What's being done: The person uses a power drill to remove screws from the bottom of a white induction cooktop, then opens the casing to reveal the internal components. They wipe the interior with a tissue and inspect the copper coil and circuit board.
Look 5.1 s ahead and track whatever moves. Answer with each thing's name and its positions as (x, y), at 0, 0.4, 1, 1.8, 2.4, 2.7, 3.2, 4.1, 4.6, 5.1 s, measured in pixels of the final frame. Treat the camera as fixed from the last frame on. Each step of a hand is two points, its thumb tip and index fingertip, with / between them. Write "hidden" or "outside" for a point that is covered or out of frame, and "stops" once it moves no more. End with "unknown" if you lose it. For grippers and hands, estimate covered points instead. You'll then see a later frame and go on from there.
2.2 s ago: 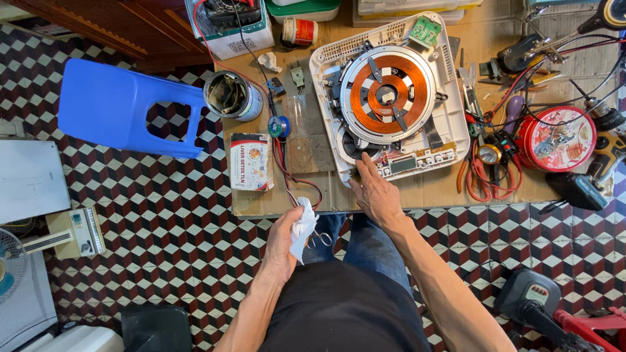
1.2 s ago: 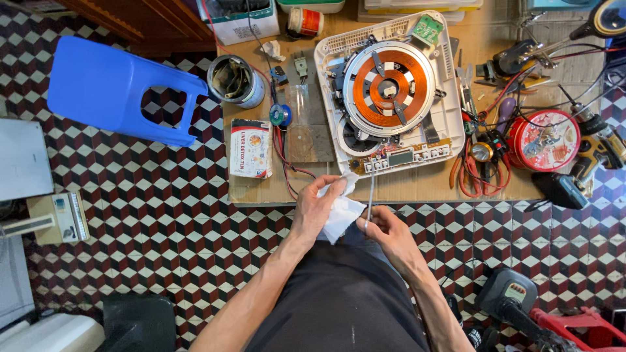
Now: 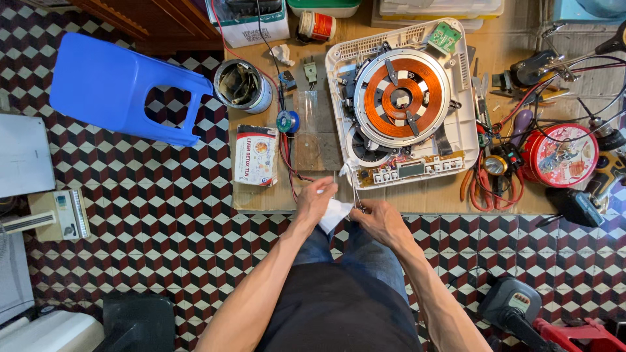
white tissue sheet: (334, 213) (341, 200) (342, 203) (344, 183) (349, 203) (356, 211) (363, 206) (365, 201) (366, 205) (364, 208)
metal forceps: (356, 194) (354, 187) (358, 188) (357, 188) (373, 171) (365, 158) (365, 165) (351, 134) (382, 146) (419, 160)
small white tissue wad: (347, 168) (349, 165) (352, 165) (350, 157) (348, 155) (343, 152) (348, 161) (339, 130) (370, 137) (407, 145)
left hand: (335, 185)/(332, 178) (350, 182)/(353, 184) (351, 179)/(351, 181) (351, 156)/(345, 156) (352, 176)/(341, 167) (355, 185)/(347, 172) (344, 179)/(349, 178) (347, 178)/(348, 178) (346, 186)/(346, 178) (346, 186)/(348, 189)
right hand: (354, 210)/(356, 212) (349, 200)/(349, 206) (347, 203)/(361, 200) (355, 190)/(348, 204) (386, 191)/(391, 166) (388, 165)/(386, 149) (389, 172)/(399, 178) (362, 151)/(374, 151) (351, 175)/(371, 173) (345, 180)/(364, 177)

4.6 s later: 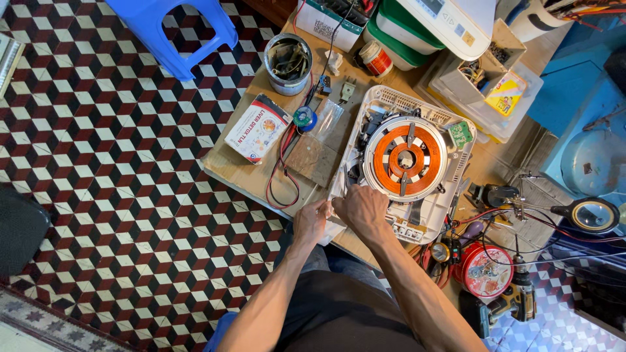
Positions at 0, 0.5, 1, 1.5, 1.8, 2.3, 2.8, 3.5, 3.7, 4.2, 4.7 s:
white tissue sheet: (332, 232) (324, 233) (313, 237) (415, 263) (427, 264) (434, 254) (402, 251) (404, 233) (443, 210) (499, 206) (483, 204)
metal forceps: (372, 191) (394, 219) (418, 250) (459, 293) (463, 283) (470, 262) (464, 197) (460, 197) (454, 202) stops
small white tissue wad: (368, 178) (394, 202) (423, 230) (475, 259) (475, 250) (470, 226) (475, 175) stops
left hand: (324, 207)/(327, 200) (324, 207)/(323, 210) (339, 208)/(334, 202) (481, 258)/(487, 254) (497, 261)/(494, 254) (485, 237)/(482, 244) (431, 250)/(420, 229) (431, 243)/(423, 229) (469, 229)/(463, 213) (511, 213)/(507, 192) (377, 235)/(366, 225)
right hand: (340, 200)/(356, 208) (335, 201)/(350, 207) (433, 271)/(413, 264) (507, 330)/(474, 315) (510, 316)/(471, 297) (511, 287)/(482, 279) (476, 207)/(485, 209) (469, 219)/(470, 220) (480, 236)/(474, 236) (504, 305)/(496, 303) (504, 288)/(507, 287)

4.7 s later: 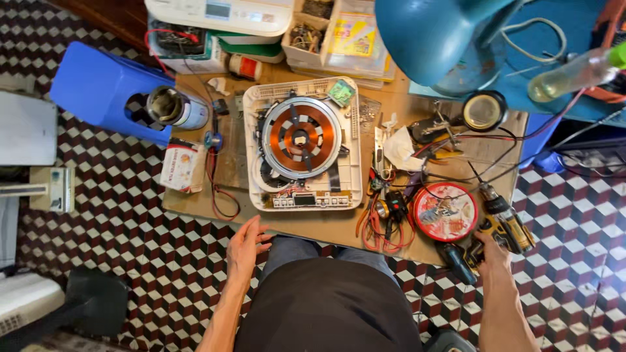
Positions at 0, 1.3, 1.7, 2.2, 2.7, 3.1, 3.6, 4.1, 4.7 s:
yellow and black cordless drill: (492, 235) (362, 212) (363, 185) (362, 180) (368, 178) (352, 165) (351, 159) (364, 168) (378, 195)
left hand: (254, 222)/(258, 215) (246, 176)/(250, 169) (244, 176)/(249, 170) (244, 176)/(248, 170) (243, 173)/(248, 167) (276, 149)/(277, 132) (337, 152)/(338, 147) (336, 151)/(338, 149) (339, 170)/(340, 165)
right hand: (477, 230)/(484, 228) (333, 215)/(360, 209) (333, 184)/(363, 173) (333, 179)/(359, 169) (340, 181)/(363, 177) (322, 168)/(341, 160) (319, 156)/(345, 150) (334, 165)/(346, 169) (344, 189)/(357, 190)

